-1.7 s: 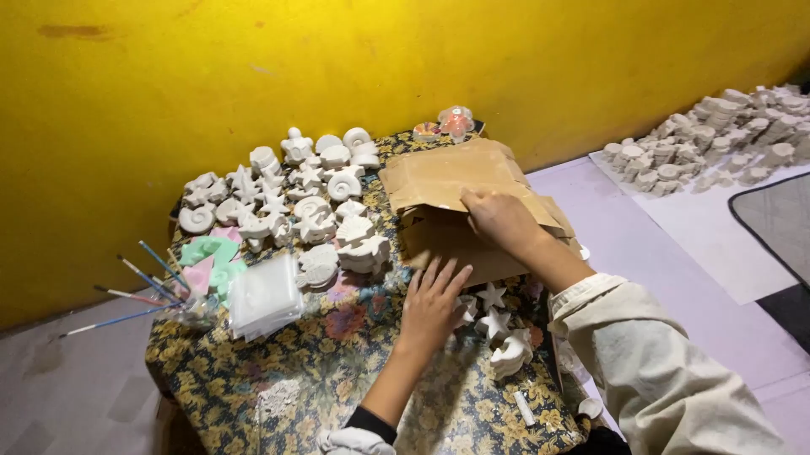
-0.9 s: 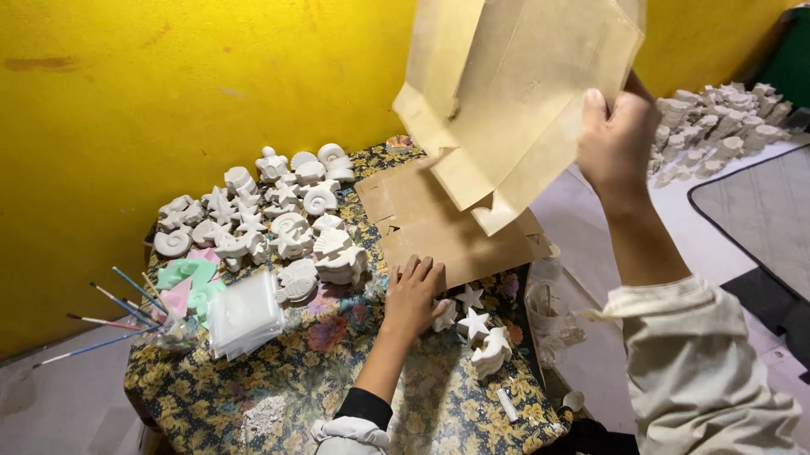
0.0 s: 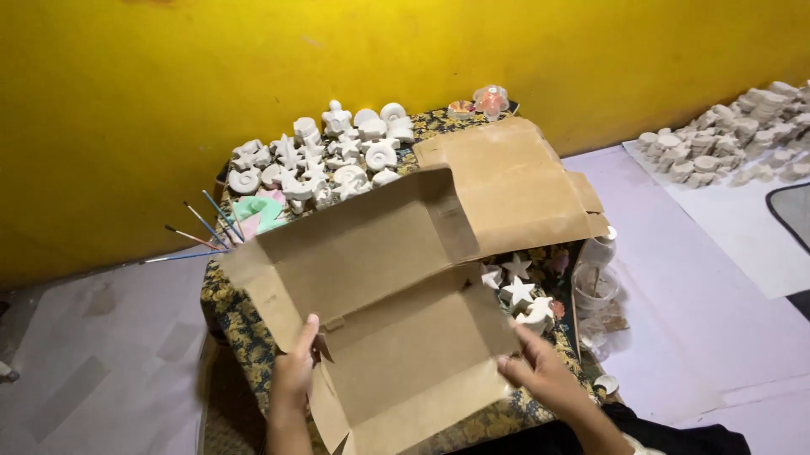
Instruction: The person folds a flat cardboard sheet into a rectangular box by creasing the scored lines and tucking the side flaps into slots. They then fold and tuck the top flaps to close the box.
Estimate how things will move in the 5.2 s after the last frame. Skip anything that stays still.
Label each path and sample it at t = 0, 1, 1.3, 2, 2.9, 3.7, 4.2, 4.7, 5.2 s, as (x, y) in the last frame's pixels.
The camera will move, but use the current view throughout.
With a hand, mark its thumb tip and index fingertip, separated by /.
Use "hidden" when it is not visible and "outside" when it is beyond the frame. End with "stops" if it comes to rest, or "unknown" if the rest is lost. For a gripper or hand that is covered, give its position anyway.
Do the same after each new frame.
brown cardboard box blank: (380, 310) (390, 347) (393, 350) (391, 355) (388, 350) (392, 359) stops
left hand: (317, 316)/(322, 365) (369, 363)/(360, 343) (406, 366)/(377, 334) (357, 384)/(329, 362) (364, 320)/(327, 296) (388, 400)/(350, 370) (347, 436)/(346, 407) (367, 447)/(366, 441) (365, 419)/(352, 408)
right hand: (498, 365)/(494, 324) (451, 385)/(450, 353) (404, 388)/(403, 347) (449, 358)/(446, 333) (411, 315)/(418, 276) (420, 409)/(423, 364) (468, 404)/(466, 365) (464, 409)/(464, 403) (459, 385)/(465, 366)

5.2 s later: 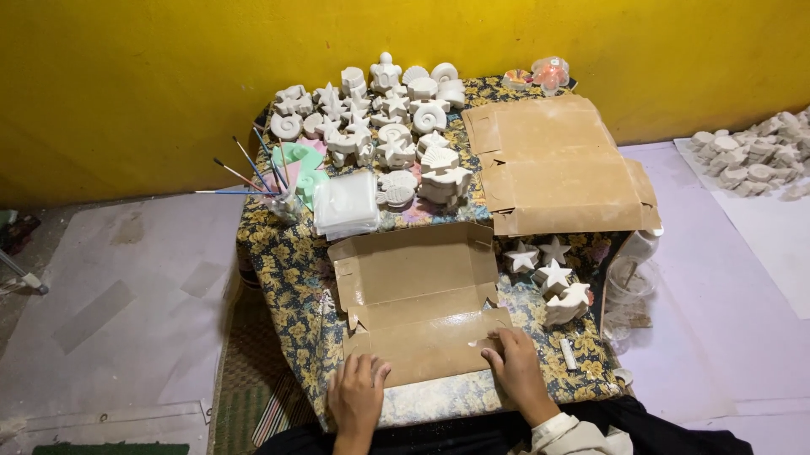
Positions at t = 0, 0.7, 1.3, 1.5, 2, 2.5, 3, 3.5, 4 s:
brown cardboard box blank: (421, 318) (418, 314) (418, 315) (423, 317) (420, 317) (423, 322) (423, 318) (421, 325) (420, 359)
left hand: (388, 369)/(376, 358) (429, 368)/(415, 332) (390, 373)/(374, 340) (377, 373)/(366, 343) (373, 381)/(354, 357) (364, 399)/(360, 408) (345, 378)/(358, 358) (332, 382)/(348, 375) (336, 419)/(345, 416)
right hand: (484, 351)/(491, 334) (434, 365)/(436, 333) (474, 361)/(479, 328) (483, 360)/(489, 328) (490, 362)/(496, 334) (502, 394)/(508, 391) (513, 365)/(501, 343) (515, 356)/(500, 337) (522, 405)/(486, 378)

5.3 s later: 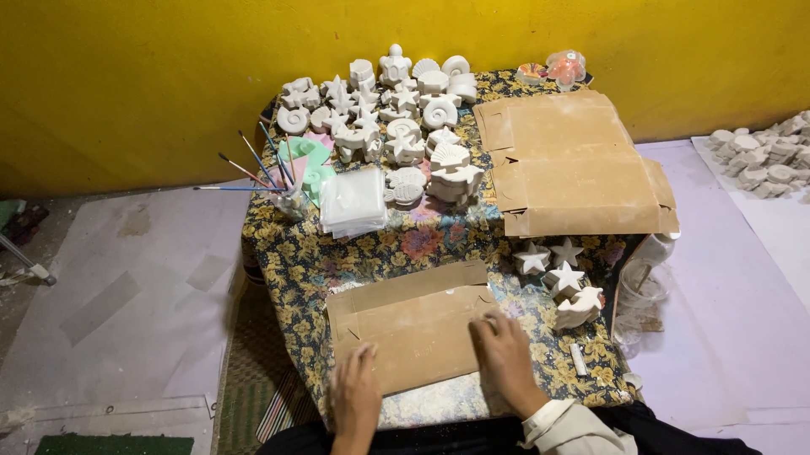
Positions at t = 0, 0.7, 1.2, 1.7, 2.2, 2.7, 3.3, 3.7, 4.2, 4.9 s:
brown cardboard box blank: (420, 351) (421, 350) (420, 351) (420, 354) (420, 356) (424, 372) (424, 377) (422, 349) (418, 343) (420, 340)
left hand: (366, 378)/(374, 348) (420, 373)/(400, 337) (390, 381)/(371, 344) (360, 390)/(334, 358) (359, 394)/(328, 370) (347, 406)/(356, 402) (347, 419)/(353, 394) (351, 398)/(338, 387) (359, 374)/(329, 357) (420, 372)/(401, 336)
right hand: (476, 341)/(475, 321) (429, 373)/(430, 336) (467, 362)/(470, 326) (490, 356)/(507, 324) (489, 361)/(514, 329) (507, 382)/(502, 366) (509, 388)/(505, 360) (511, 359)/(506, 355) (488, 330)/(502, 304) (423, 372)/(421, 336)

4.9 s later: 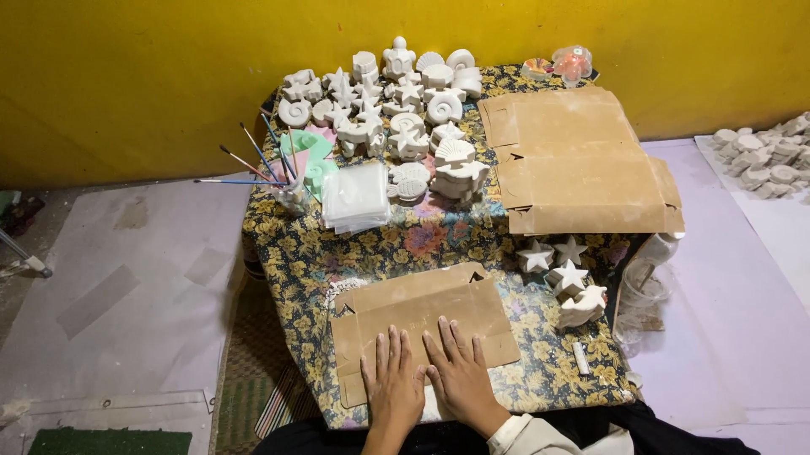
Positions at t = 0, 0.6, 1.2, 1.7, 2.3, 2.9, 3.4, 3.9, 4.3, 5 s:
brown cardboard box blank: (423, 335) (424, 333) (422, 336) (421, 336) (423, 342) (427, 371) (433, 386) (430, 360) (421, 333) (418, 332)
left hand: (422, 368)/(403, 332) (414, 370)/(395, 332) (385, 380)/(374, 341) (360, 380)/(324, 349) (360, 398)/(348, 382) (365, 410)/(358, 403) (375, 445)/(371, 397) (353, 403)/(359, 389) (346, 361)/(344, 357) (363, 344)/(341, 328)
right hand: (425, 368)/(423, 331) (439, 363)/(439, 326) (480, 354)/(488, 317) (482, 357)/(513, 306) (497, 364)/(499, 349) (506, 383)/(493, 369) (514, 379)/(494, 366) (521, 368)/(505, 364) (496, 324)/(492, 324) (478, 295)/(486, 311)

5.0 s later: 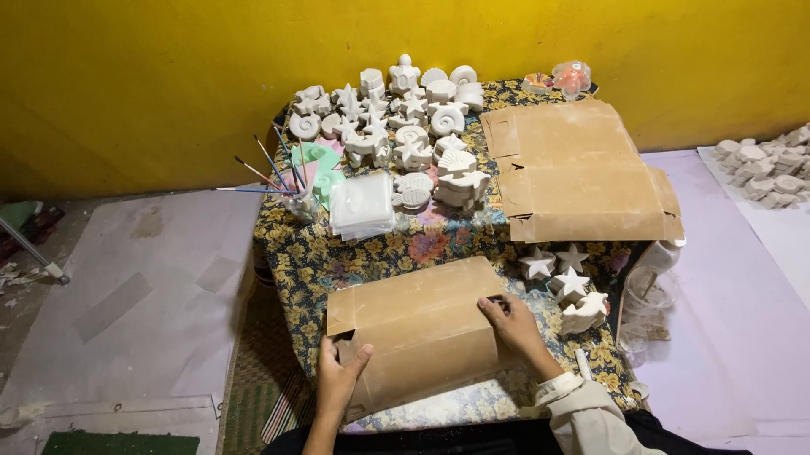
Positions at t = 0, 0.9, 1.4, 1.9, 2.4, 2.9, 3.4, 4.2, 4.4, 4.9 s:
brown cardboard box blank: (421, 335) (413, 310) (424, 315) (424, 314) (425, 316) (425, 320) (423, 319) (439, 392) stops
left hand: (368, 346)/(347, 330) (378, 346)/(327, 328) (429, 384)/(403, 353) (418, 390)/(395, 353) (393, 402)/(374, 364) (380, 402)/(352, 358) (364, 360)/(355, 341) (363, 422)/(375, 424) (368, 413)/(349, 391) (371, 401)/(338, 373)
right hand: (480, 299)/(488, 314) (477, 310)/(483, 277) (431, 377)/(432, 345) (452, 369)/(451, 334) (478, 361)/(482, 323) (482, 353)/(496, 293) (472, 318)/(490, 301) (516, 363)/(505, 340) (520, 361)/(509, 344) (526, 344)/(524, 327)

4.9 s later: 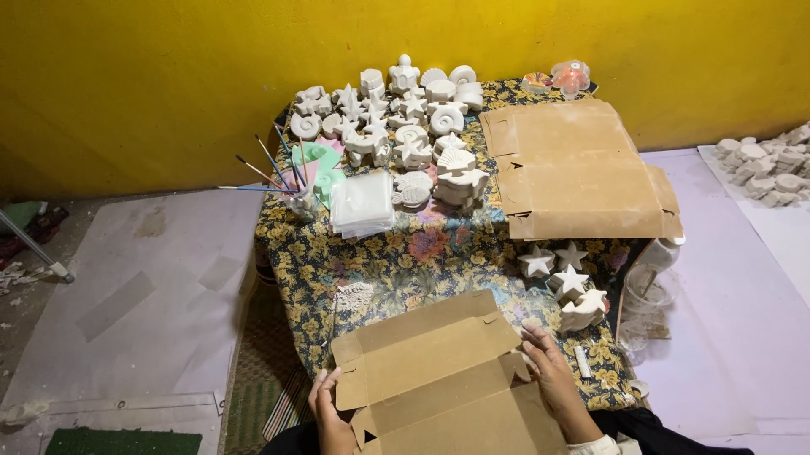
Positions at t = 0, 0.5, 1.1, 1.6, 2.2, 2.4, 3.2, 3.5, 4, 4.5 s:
brown cardboard box blank: (437, 392) (430, 371) (429, 313) stops
left hand: (371, 401)/(339, 373) (321, 378)/(317, 345) (359, 307)/(341, 280) (415, 356)/(404, 327) (417, 424)/(410, 394) (403, 407)/(407, 390) (404, 372)/(401, 362) (425, 369)/(410, 363) (413, 375)/(402, 365) (391, 375)/(381, 372)
right hand: (526, 344)/(524, 326) (500, 326)/(490, 329) (494, 269)/(504, 242) (456, 343)/(457, 312) (482, 407)/(479, 373) (489, 390)/(483, 375) (468, 367)/(466, 344) (429, 364)/(443, 347) (456, 362)/(477, 342) (488, 357)/(509, 335)

